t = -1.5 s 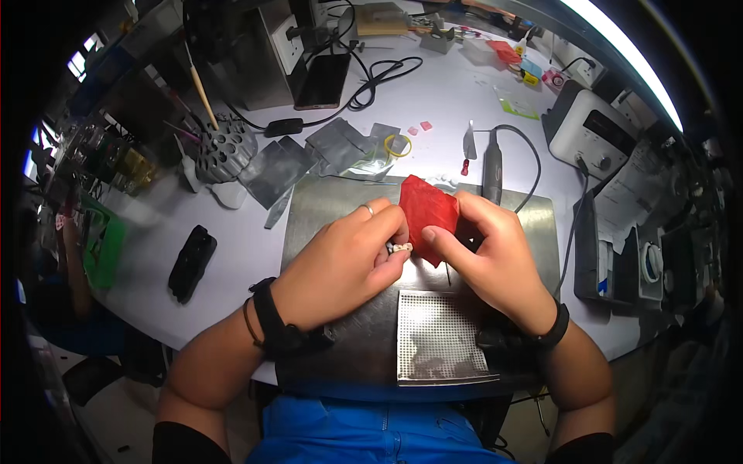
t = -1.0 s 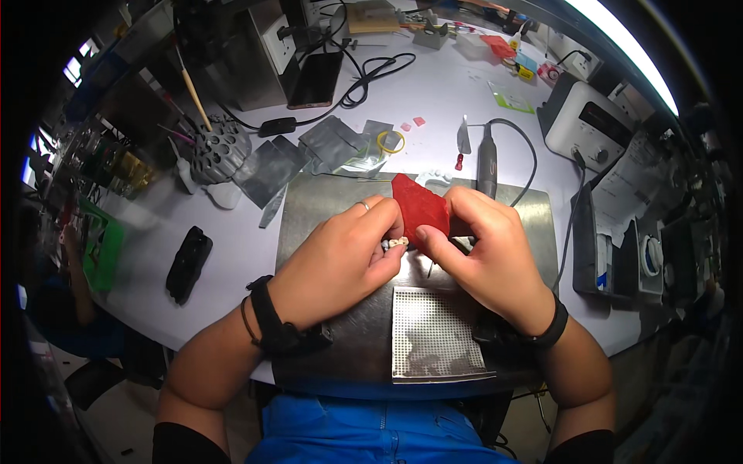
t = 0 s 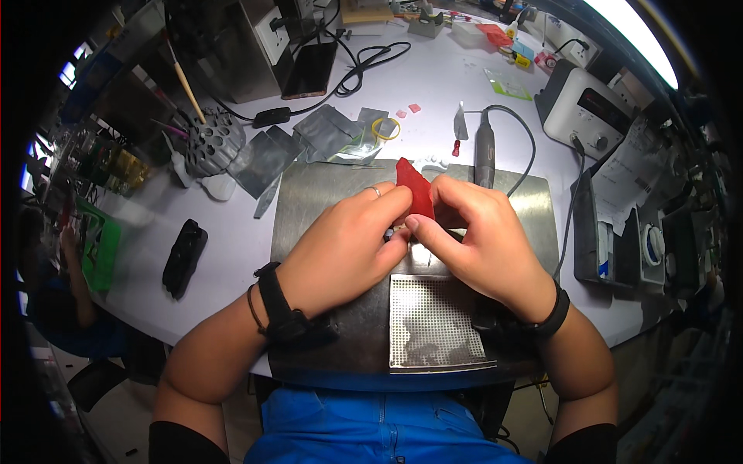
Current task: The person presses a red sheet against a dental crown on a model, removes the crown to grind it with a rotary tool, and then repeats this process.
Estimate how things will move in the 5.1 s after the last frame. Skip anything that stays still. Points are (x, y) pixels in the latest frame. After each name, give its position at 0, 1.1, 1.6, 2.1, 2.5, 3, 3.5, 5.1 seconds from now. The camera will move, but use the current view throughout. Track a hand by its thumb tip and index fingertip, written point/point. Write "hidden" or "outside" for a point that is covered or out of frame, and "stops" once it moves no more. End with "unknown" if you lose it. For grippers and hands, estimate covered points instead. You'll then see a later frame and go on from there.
red articulating paper sheet: (414, 191) (442, 190) (454, 201) (432, 205) (426, 199) (385, 180) (376, 180) (384, 196)
ivory dental crown: hidden (422, 232) (423, 237) (404, 230) (402, 224) stops
blue-gray dental model with socket: (390, 234) (410, 249) (410, 252) (400, 247) (403, 247) (416, 227) (406, 238) (400, 234)
left hand: (406, 235)/(407, 215) (402, 274)/(421, 221) (405, 277)/(421, 235) (401, 235)/(403, 223) (402, 233)/(398, 230) (389, 228)/(398, 219) (387, 227)/(396, 209) (381, 283)/(386, 244)
right hand: (414, 226)/(430, 217) (423, 267)/(421, 216) (424, 281)/(427, 228) (425, 261)/(418, 228) (426, 255)/(417, 226) (425, 249)/(428, 217) (413, 232)/(414, 212) (412, 230)/(419, 216)

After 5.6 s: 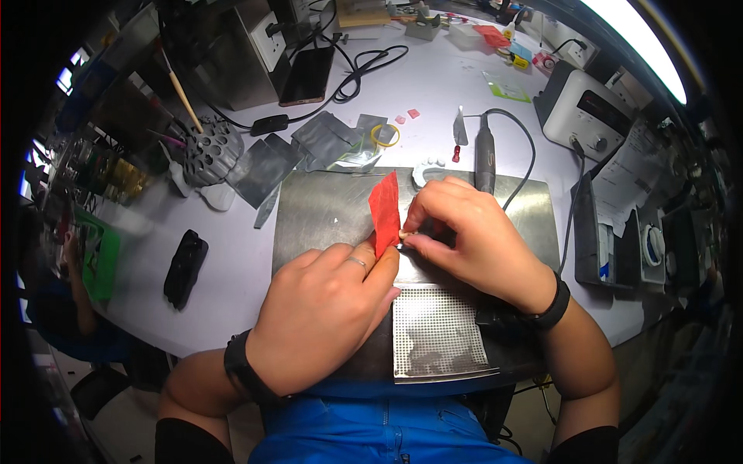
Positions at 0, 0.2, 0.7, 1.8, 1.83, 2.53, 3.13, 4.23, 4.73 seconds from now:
red articulating paper sheet: (385, 212) (386, 213) (377, 220) (397, 212) (396, 212) (403, 221) (396, 220) (374, 199) (383, 188)
ivory dental crown: (404, 235) (407, 237) (404, 242) (409, 234) (409, 234) (410, 241) (404, 243) (419, 220) (428, 223)
blue-gray dental model with socket: (404, 246) (404, 248) (405, 252) (406, 245) (406, 246) (396, 245) (406, 251) (417, 234) (426, 239)
left hand: (389, 296)/(390, 256) (388, 297)/(386, 258) (387, 296)/(385, 269) (392, 301)/(384, 274) (392, 301)/(384, 274) (388, 308)/(382, 275) (394, 304)/(380, 283) (387, 272)/(374, 264) (374, 234)/(350, 163)
right hand: (416, 242)/(424, 227) (418, 247)/(422, 229) (421, 253)/(422, 239) (419, 236)/(422, 226) (420, 236)/(422, 226) (421, 239)/(423, 227) (424, 241)/(422, 235) (432, 237)/(427, 208) (439, 246)/(432, 215)

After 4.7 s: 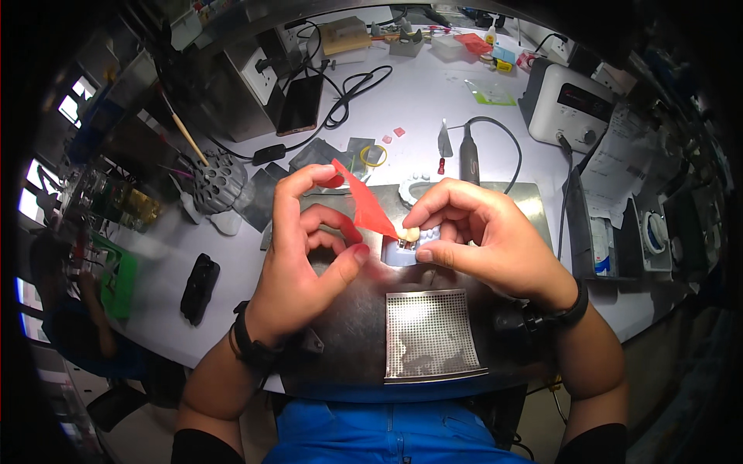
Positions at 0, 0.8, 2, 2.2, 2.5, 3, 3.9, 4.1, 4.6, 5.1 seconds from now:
red articulating paper sheet: (366, 205) (377, 197) (448, 204) (450, 204) (452, 207) (439, 181) (454, 161) (447, 158) (439, 156) (439, 156)
ivory dental crown: (409, 234) (401, 248) hidden hidden hidden (421, 228) (387, 240) (386, 259) (390, 261) (403, 267)
blue-gray dental model with socket: (409, 249) (407, 263) (399, 255) (399, 256) (399, 257) (388, 242) (391, 226) stops
gray rotary grinding handpiece: (469, 162) (469, 162) (469, 162) (469, 162) (469, 162) (469, 162) (469, 162) (462, 200) (547, 186) (527, 224)
left hand: (360, 248)/(334, 186) (386, 286)/(382, 235) (384, 272)/(406, 221) (386, 271)/(408, 222) (387, 277)/(410, 226) (370, 253)/(368, 229) (373, 254)/(373, 235) (377, 268)/(370, 250) (369, 268)/(376, 246) (390, 279)/(391, 251)
right hand: (421, 255)/(413, 226) (415, 279)/(411, 238) (421, 255)/(410, 226) (420, 256)/(411, 227) (422, 262)/(412, 237) (430, 238)/(421, 222) (473, 185)/(501, 202) (451, 198)/(492, 215) (534, 194)/(518, 180) (489, 257)/(463, 227)

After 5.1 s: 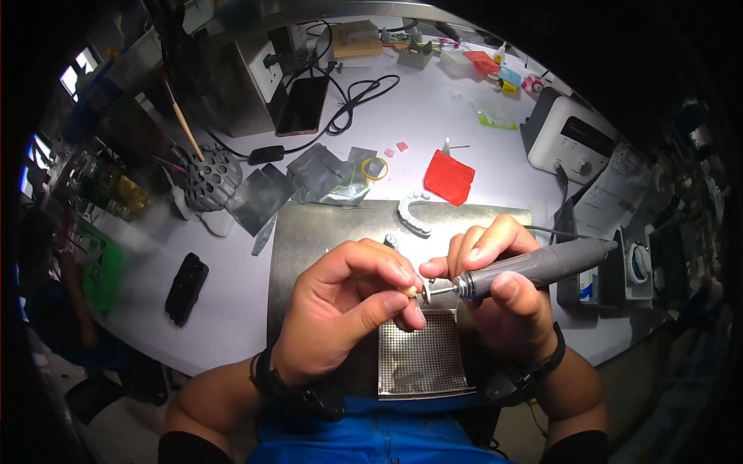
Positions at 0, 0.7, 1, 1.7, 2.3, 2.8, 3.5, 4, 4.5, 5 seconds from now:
ivory dental crown: (410, 291) (414, 303) (415, 307) (418, 307) (420, 309) (420, 308) (416, 307) (408, 299) (401, 290) (407, 294)
gray rotary grinding handpiece: (536, 268) (372, 300) (356, 300) (350, 298) (355, 297) (368, 295) (366, 307) (458, 298) (450, 302) (425, 297)
left hand: (396, 301)/(400, 274) (409, 322)/(399, 293) (410, 324)/(403, 297) (414, 324)/(403, 297) (416, 327)/(403, 299) (416, 327)/(403, 298) (412, 324)/(403, 299) (391, 298)/(396, 280) (394, 302)/(407, 277) (402, 306)/(411, 285)
right hand: (495, 290)/(471, 258) (493, 273)/(467, 270) (494, 271)/(468, 271) (489, 274)/(467, 273) (492, 277)/(470, 273) (497, 274)/(473, 273) (494, 271)/(470, 273) (506, 249)/(468, 242) (501, 265)/(477, 247) (475, 273)/(462, 262)

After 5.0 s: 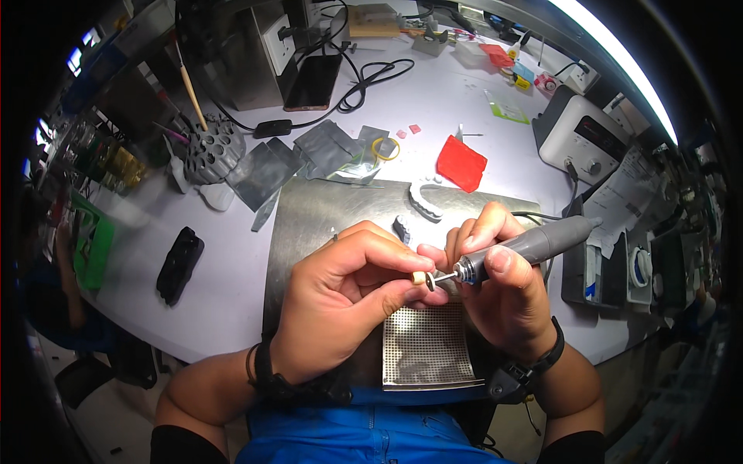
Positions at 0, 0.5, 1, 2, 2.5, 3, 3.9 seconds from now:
gray rotary grinding handpiece: (527, 248) (487, 249) (475, 254) (495, 259) (502, 250) (530, 248) (525, 248)
left hand: (412, 290)/(424, 267) (417, 293)/(426, 269) (417, 292)/(426, 269) (417, 292)/(427, 268) (418, 293)/(426, 272) (420, 292)/(439, 255) (412, 285)/(431, 257)
right hand: (493, 258)/(477, 247) (491, 247)/(470, 250) (492, 253)/(474, 247) (495, 255)/(477, 252) (496, 250)/(479, 249) (510, 244)/(490, 247) (497, 249)/(478, 252)

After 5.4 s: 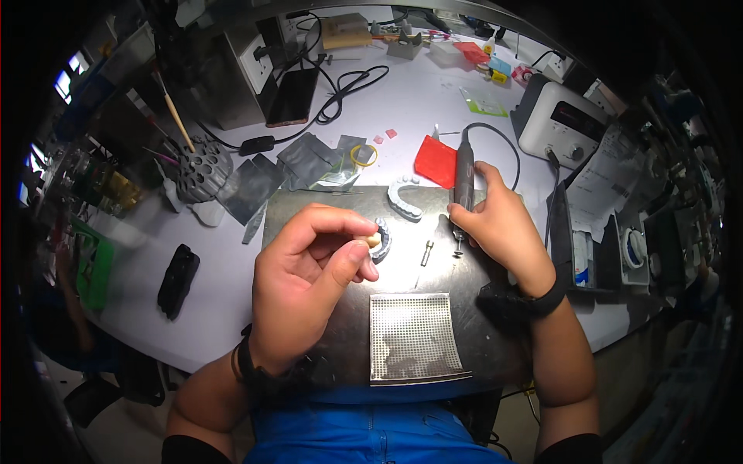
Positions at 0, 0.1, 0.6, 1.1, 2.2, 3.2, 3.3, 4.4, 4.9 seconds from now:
ivory dental crown: (373, 240) (372, 241) (403, 252) (407, 242) (407, 257) (407, 268) (406, 269) (370, 256) hidden
blue-gray dental model with socket: (382, 241) (382, 241) (382, 241) (366, 225) (390, 270) (391, 276) (391, 278) (372, 251) (380, 254)
gray rotary grinding handpiece: (463, 189) (455, 173) stops
left hand: (361, 246)/(363, 228) (363, 249)/(363, 229) (373, 264)/(370, 245) (353, 261)/(359, 230) (379, 276)/(393, 235) (385, 280)/(396, 243) (384, 281)/(396, 244) (356, 263)/(360, 249) (369, 263)/(368, 253)
right hand: (451, 207)/(474, 177) (456, 203)/(474, 171) (409, 262)/(395, 242) (417, 251)/(395, 228) (417, 259)/(407, 253) (419, 267)/(410, 268) (418, 269)/(410, 269) (464, 190)/(461, 185) (391, 264)/(397, 249)

